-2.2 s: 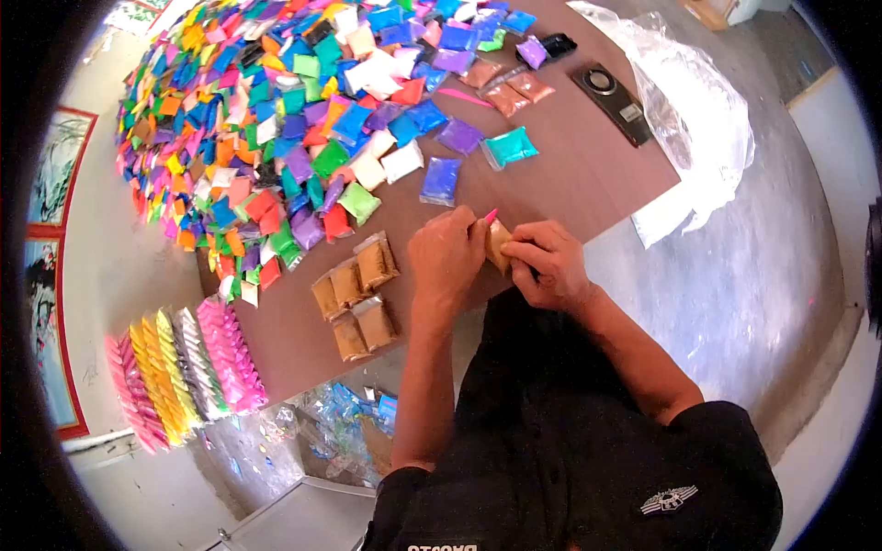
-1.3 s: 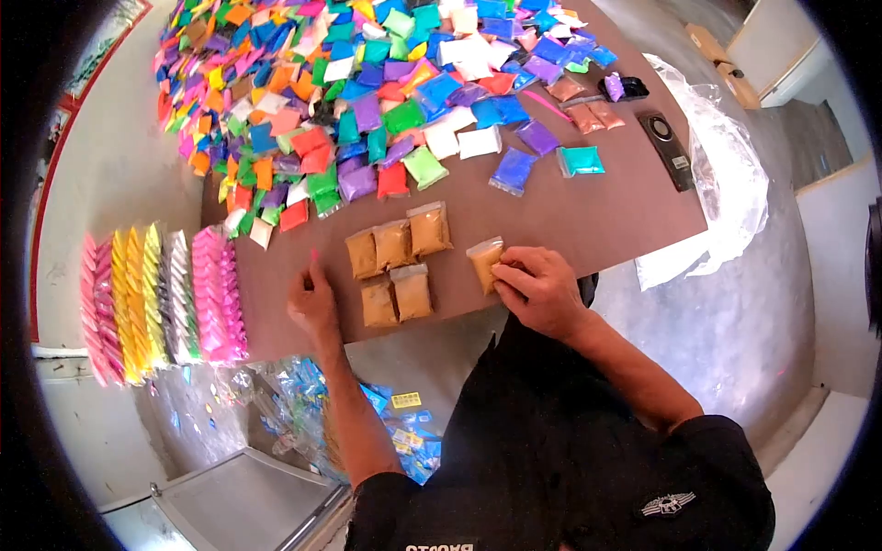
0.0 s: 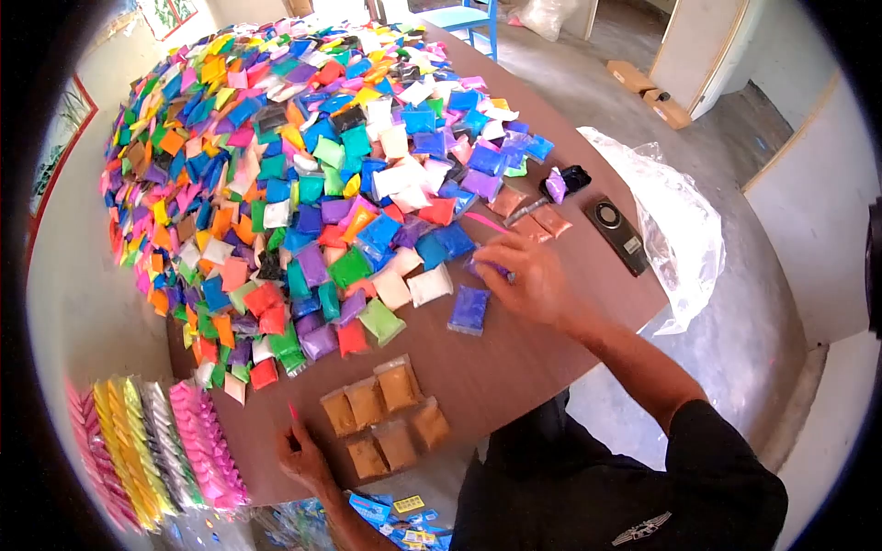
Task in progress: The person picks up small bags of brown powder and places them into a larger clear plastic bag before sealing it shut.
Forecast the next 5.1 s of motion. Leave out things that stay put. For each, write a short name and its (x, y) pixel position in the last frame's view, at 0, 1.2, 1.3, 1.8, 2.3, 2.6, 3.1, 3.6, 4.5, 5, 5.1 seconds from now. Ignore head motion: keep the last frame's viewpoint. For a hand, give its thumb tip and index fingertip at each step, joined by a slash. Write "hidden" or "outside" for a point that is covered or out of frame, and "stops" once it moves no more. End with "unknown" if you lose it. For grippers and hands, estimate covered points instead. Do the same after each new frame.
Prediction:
small bag of brown powder: hidden (409, 159) (407, 160) (455, 164) (515, 354) (524, 403) (506, 451) (504, 463) (511, 461) (507, 456) (510, 453)
pink plastic sculpting knife: (296, 422) (297, 424) (297, 428) (295, 425) (297, 426) (308, 431) (324, 446) stops
left hand: (292, 422)/(296, 431) (296, 416)/(298, 429) (288, 424)/(298, 437) (292, 419)/(296, 429) (297, 417)/(298, 425) (308, 426)/(304, 434) (327, 486)/(319, 483) (503, 463)/(498, 460) (516, 471)/(511, 470) stops
right hand: (484, 273)/(479, 258) (431, 145)/(429, 139) (418, 157)/(417, 149) (456, 163)/(458, 152) (518, 354)/(499, 340) (530, 388)/(508, 388) (510, 442)/(493, 441) (512, 450)/(498, 451) (515, 455)/(508, 454) stops

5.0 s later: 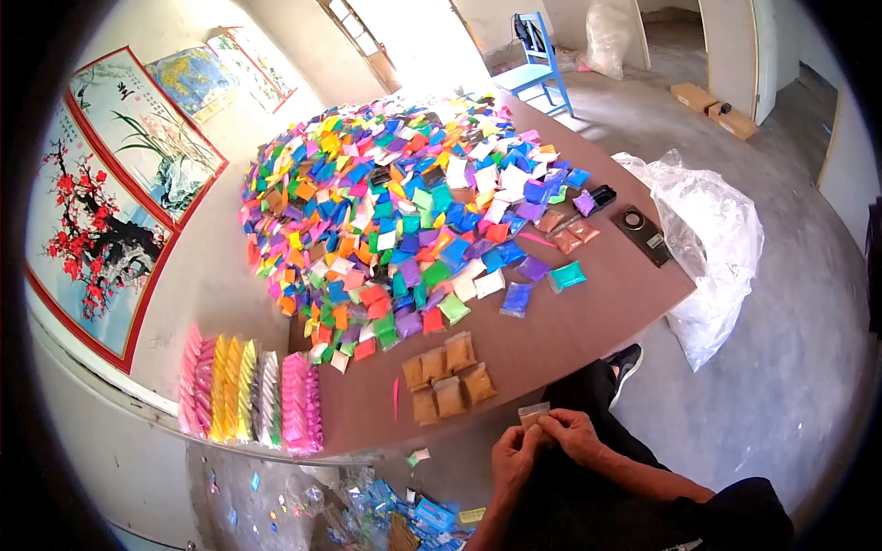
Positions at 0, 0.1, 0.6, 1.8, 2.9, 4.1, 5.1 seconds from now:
small bag of brown powder: (535, 420) (538, 418) (544, 417) (538, 435) (542, 442) (545, 441) (549, 413)
left hand: (535, 429)/(537, 433) (538, 430)/(539, 435) (542, 431)/(546, 440) (531, 432)/(533, 436) (534, 436)/(534, 439) (532, 434)/(533, 435) (549, 418)/(554, 409)
right hand: (541, 421)/(535, 424) (545, 416)/(539, 420) (550, 421)/(545, 423) (544, 432)/(540, 432) (545, 427)/(542, 429) (549, 428)/(544, 429) (567, 422)/(559, 412)

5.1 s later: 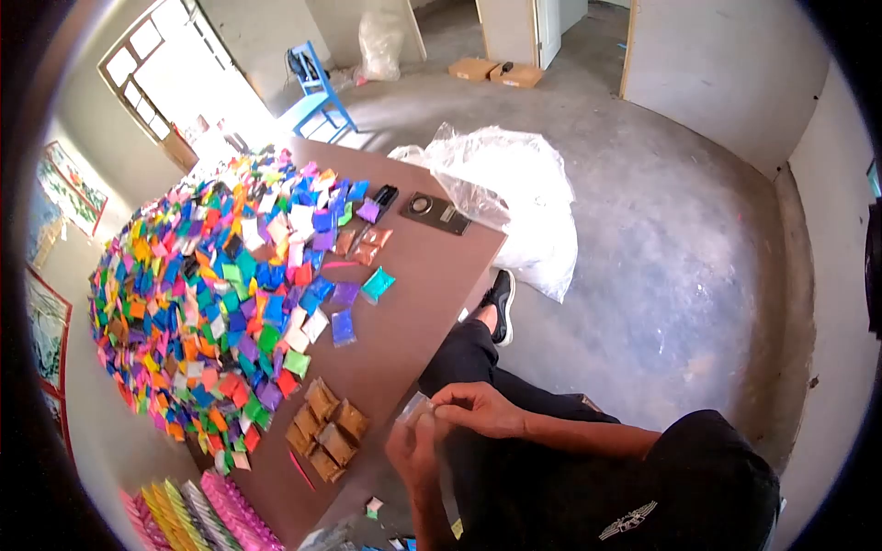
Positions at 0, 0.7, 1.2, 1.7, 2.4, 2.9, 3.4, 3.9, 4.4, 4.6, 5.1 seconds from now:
small bag of brown powder: (419, 413) (427, 408) (438, 394) (446, 384) (417, 423) (406, 428) (387, 452) (380, 463) (378, 472) (371, 474) (359, 453)
left hand: (421, 418)/(421, 408) (439, 421)/(440, 417) (449, 410)/(444, 410) (457, 403)/(451, 402) (413, 428)/(418, 429) (391, 432)/(398, 431) (377, 451)/(379, 447) (373, 464)/(374, 459) (372, 475)/(374, 470) (368, 479)/(371, 475) (362, 461)/(366, 459)
right hand: (439, 413)/(427, 408) (444, 409)/(436, 412) (451, 400)/(441, 402) (453, 389)/(446, 391) (421, 417)/(417, 421) (410, 420)/(406, 418) (385, 439)/(383, 440) (377, 452)/(377, 451) (368, 461)/(369, 461) (368, 470)/(367, 469) (365, 453)/(363, 450)

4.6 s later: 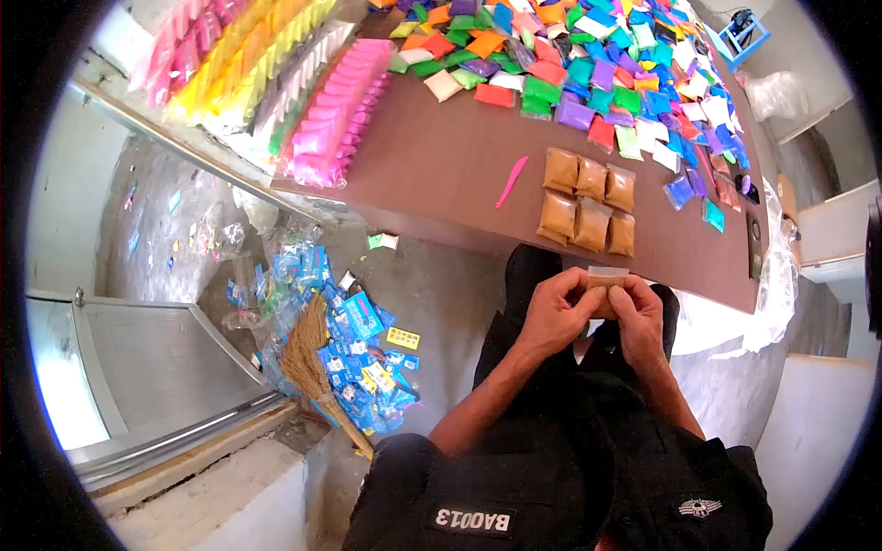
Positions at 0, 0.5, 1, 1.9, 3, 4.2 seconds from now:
small bag of brown powder: (605, 292) (624, 270) (653, 301) (668, 309) (663, 306) (661, 293)
left hand: (601, 292)/(597, 290) (623, 279)/(617, 279) (656, 280)/(651, 282) (667, 292)/(662, 294) (663, 303)/(657, 307) (663, 310)/(655, 308)
right hand: (613, 289)/(604, 283) (634, 280)/(623, 272) (661, 287)/(653, 288) (681, 302)/(672, 300) (672, 307)/(663, 302) (668, 309)/(655, 302)

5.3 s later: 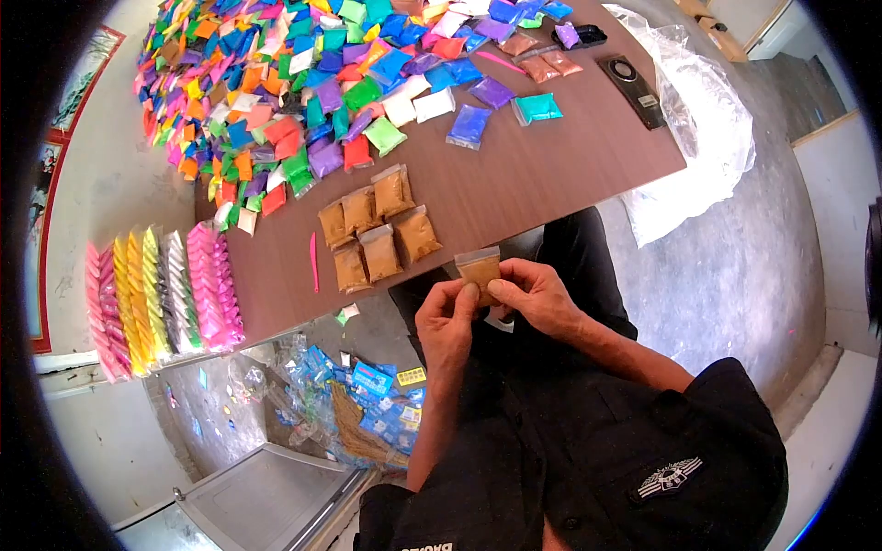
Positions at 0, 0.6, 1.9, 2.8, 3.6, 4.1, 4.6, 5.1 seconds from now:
small bag of brown powder: (481, 275) (488, 284) (498, 292) (546, 302) (523, 298) (527, 307) (520, 314) (515, 315)
left hand: (471, 286)/(473, 282) (480, 285)/(482, 286) (497, 293)/(495, 295) (552, 317)/(544, 312) (523, 312)/(520, 309) (520, 313)/(518, 310) (512, 315)/(516, 310) (507, 314)/(509, 310)
right hand: (492, 287)/(483, 281) (494, 284)/(490, 281) (622, 257)/(617, 256) (554, 300)/(546, 300) (529, 299)/(520, 295) (532, 303)/(522, 302) (524, 308)/(520, 311) (520, 311)/(517, 306)

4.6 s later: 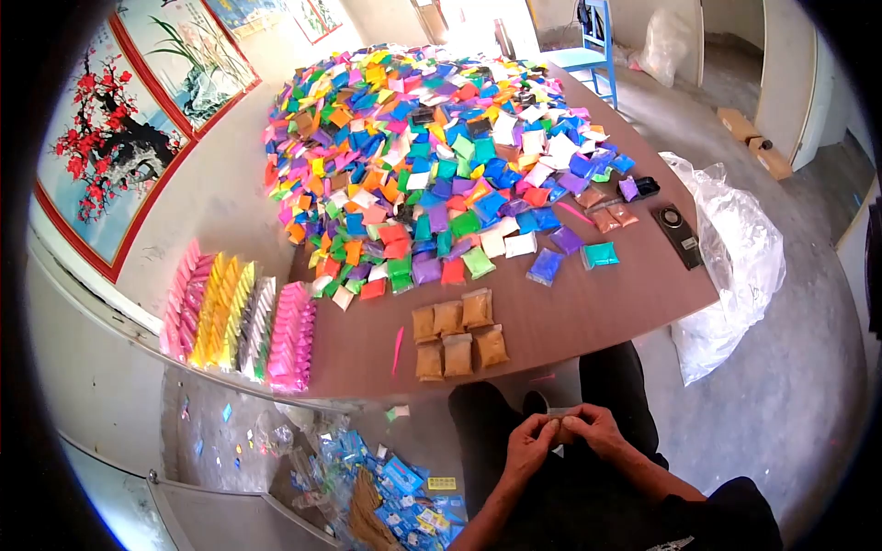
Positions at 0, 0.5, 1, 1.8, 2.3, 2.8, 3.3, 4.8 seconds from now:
small bag of brown powder: (562, 424) (558, 425) (552, 416) (553, 418) (553, 424) (559, 419) (558, 415) (575, 316)
left hand: (555, 424)/(559, 421) (551, 422)/(553, 420) (554, 426)/(554, 425) (555, 425)/(554, 424) (551, 425)/(551, 424) (556, 427)/(554, 424) (556, 426)/(553, 421) (388, 352)/(380, 349)
right hand: (567, 420)/(562, 423) (563, 421)/(561, 419) (564, 416)/(560, 417) (565, 418)/(558, 419) (560, 424)/(556, 421) (565, 414)/(558, 414) (563, 417)/(558, 418) (572, 341)/(570, 311)

